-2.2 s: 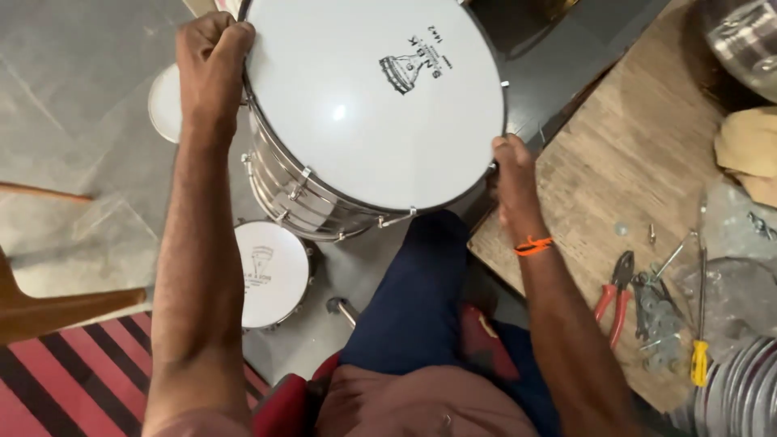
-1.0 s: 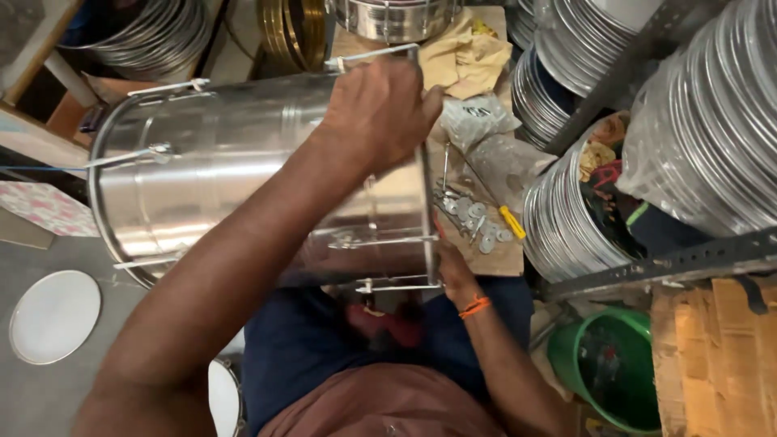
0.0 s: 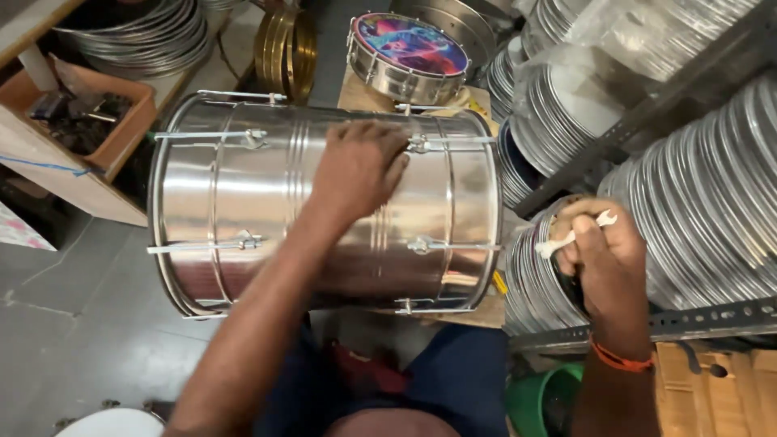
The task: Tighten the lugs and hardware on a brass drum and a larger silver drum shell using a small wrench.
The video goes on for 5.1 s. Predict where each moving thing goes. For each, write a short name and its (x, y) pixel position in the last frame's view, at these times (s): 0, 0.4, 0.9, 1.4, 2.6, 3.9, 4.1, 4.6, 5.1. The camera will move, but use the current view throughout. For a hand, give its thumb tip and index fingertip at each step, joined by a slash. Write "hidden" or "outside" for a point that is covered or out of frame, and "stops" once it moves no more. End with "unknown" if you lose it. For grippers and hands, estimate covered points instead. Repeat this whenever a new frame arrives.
large silver drum: (328, 206) (316, 205) (310, 205) (326, 218) (328, 216) (318, 206) (314, 203) stops
small steel wrench: (577, 234) (492, 176) (540, 158) (518, 187) (510, 187) (481, 140) (457, 137) (430, 135) (427, 149)
left hand: (407, 162)/(402, 135) (419, 179)/(414, 169) (415, 180)/(415, 168) (424, 193)/(416, 186) (422, 198)/(413, 190) (400, 202)/(400, 170) (397, 198)/(394, 165) (392, 200)/(401, 170) (394, 199)/(402, 169)
right hand: (573, 222)/(562, 219) (490, 172)/(506, 165) (542, 154)/(539, 147) (485, 189)/(488, 191) (479, 192)/(485, 195) (476, 133)/(471, 133) (455, 116)/(456, 99) (421, 119)/(422, 115) (412, 143)/(415, 138)

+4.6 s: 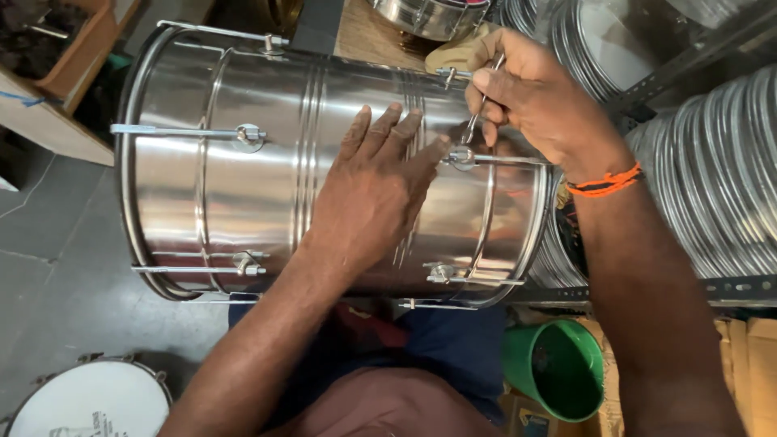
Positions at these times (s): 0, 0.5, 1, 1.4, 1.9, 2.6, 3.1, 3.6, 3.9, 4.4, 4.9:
large silver drum: (334, 176) (330, 171) (326, 171) (328, 169) (404, 188) (405, 167) (346, 182) (330, 191) (337, 196) (300, 204) (327, 208)
small steel wrench: (483, 100) (477, 117) (540, 138) (517, 128) hidden hidden hidden hidden hidden hidden hidden
longer open-ended steel wrench: hidden hidden hidden hidden hidden hidden hidden (667, 194) (677, 199) (532, 200) (505, 196)
left hand: (429, 177)/(442, 140) (432, 175)/(443, 140) (429, 167)/(444, 134) (442, 163)/(426, 132) (436, 167)/(424, 120) (430, 156)/(400, 115) (415, 160)/(406, 116) (409, 174)/(410, 131) (260, 140)/(207, 73) unknown
right hand: (477, 78)/(473, 73) (459, 109)/(462, 102) (571, 140)/(555, 108) (526, 139)/(517, 85) (504, 261)/(503, 243) (464, 241)/(471, 230) (501, 249)/(503, 241) (665, 198)/(665, 202) (659, 181)/(633, 199) (523, 215)/(508, 206) (507, 205)/(501, 192)

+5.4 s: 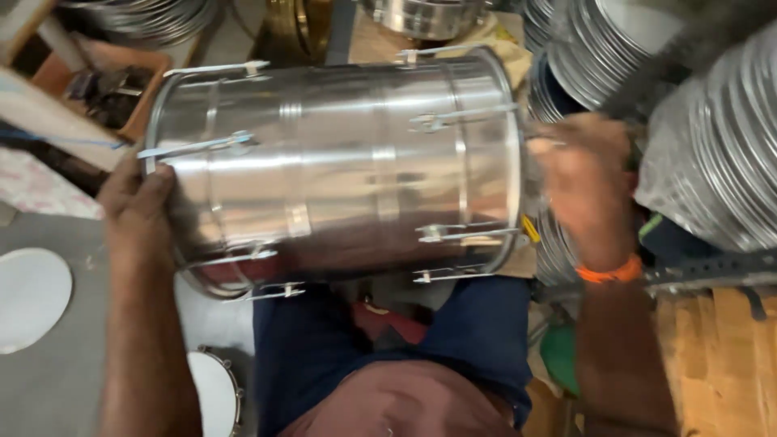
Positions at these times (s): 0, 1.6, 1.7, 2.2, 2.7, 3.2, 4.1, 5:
large silver drum: (334, 176) (248, 126) (248, 118) (285, 126) (296, 125) (307, 104) (305, 112) (245, 117)
longer open-ended steel wrench: (552, 140) hidden hidden hidden hidden hidden (452, 17) (329, 90)
right hand: (546, 143)/(541, 138) (431, 213)/(440, 194) (428, 204)/(441, 180) (444, 194)/(438, 188) (486, 182)/(473, 174) (516, 178)/(497, 189) (459, 8)/outside (319, 89)/(331, 84)

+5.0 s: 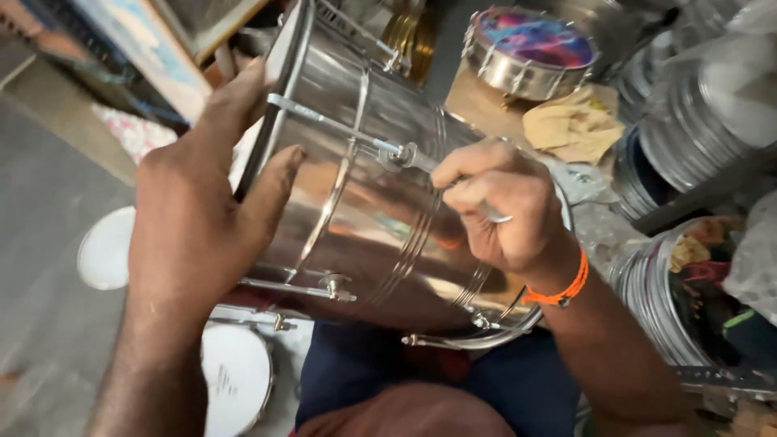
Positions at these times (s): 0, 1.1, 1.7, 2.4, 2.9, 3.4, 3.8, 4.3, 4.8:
large silver drum: (388, 200) (348, 243) (329, 236) (370, 236) (379, 226) (432, 235) (449, 246) (401, 272) (343, 293)
longer open-ended steel wrench: (459, 186) (302, 174) (300, 261) (591, 211) (584, 218) (675, 295) (692, 295) (466, 264) (275, 278)
left hand: (299, 156)/(267, 71) (244, 251)/(243, 223) (250, 257)/(243, 220) (247, 252)/(239, 210) (211, 240)/(225, 243) (283, 216)/(282, 218) (290, 215)/(288, 206) (305, 234)/(294, 224) (276, 285)/(265, 260)
right hand: (447, 181)/(465, 184) (281, 135)/(287, 134) (305, 282)/(313, 284) (603, 168)/(595, 166) (557, 216)/(562, 216) (641, 292)/(639, 295) (680, 293)/(697, 319) (469, 279)/(504, 255) (303, 279)/(297, 272)

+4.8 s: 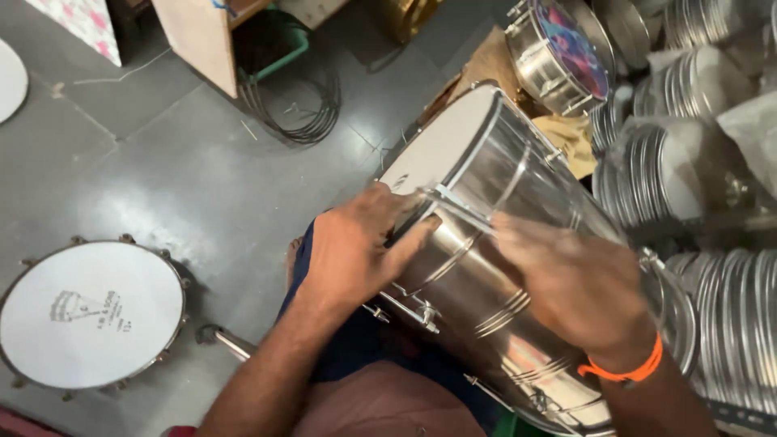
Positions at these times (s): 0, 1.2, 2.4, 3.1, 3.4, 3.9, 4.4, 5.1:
large silver drum: (528, 261) (524, 252) (531, 244) (538, 258) (537, 256) (559, 256) (557, 254) (550, 266)
longer open-ended steel wrench: (486, 227) (410, 242) (689, 218) (597, 207) (594, 202) (616, 220) (601, 229) (593, 160)
left hand: (429, 225)/(415, 192) (421, 222)/(418, 178) (411, 163)/(435, 140) (384, 225)/(369, 238) (392, 222)/(378, 232) (463, 171)/(462, 115) (449, 187)/(445, 141) (446, 190)/(443, 147)
right hand: (536, 241)/(536, 231) (452, 231)/(408, 212) (730, 225)/(716, 220) (622, 174)/(618, 177) (627, 180)/(624, 177) (667, 209)/(653, 193) (609, 243)/(635, 230) (644, 107)/(627, 104)

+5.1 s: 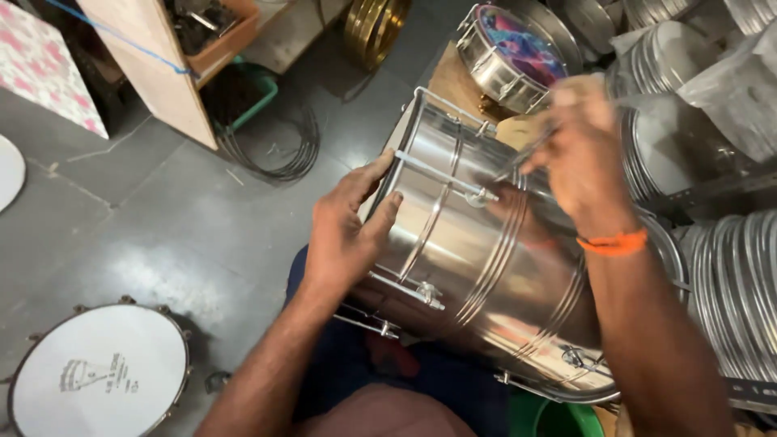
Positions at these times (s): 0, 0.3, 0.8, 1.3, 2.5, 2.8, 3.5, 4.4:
large silver drum: (504, 255) (508, 244) (507, 235) (502, 233) (520, 236) (513, 230) (525, 239) (526, 217)
longer open-ended steel wrench: (534, 148) (567, 210) (517, 223) (511, 163) (518, 153) (569, 206) (525, 147) hidden
left hand: (396, 197)/(388, 156) (398, 190)/(393, 134) (397, 190)/(392, 136) (398, 195)/(393, 142) (399, 197)/(397, 143) (399, 192)/(394, 137) (405, 189)/(404, 139) (377, 185)/(355, 203)
right hand: (568, 93)/(556, 91) (577, 217)/(598, 200) (502, 238)/(518, 244) (541, 90)/(532, 101) (537, 100)/(529, 108) (587, 215)/(600, 193) (540, 94)/(529, 99) (661, 278)/(645, 292)

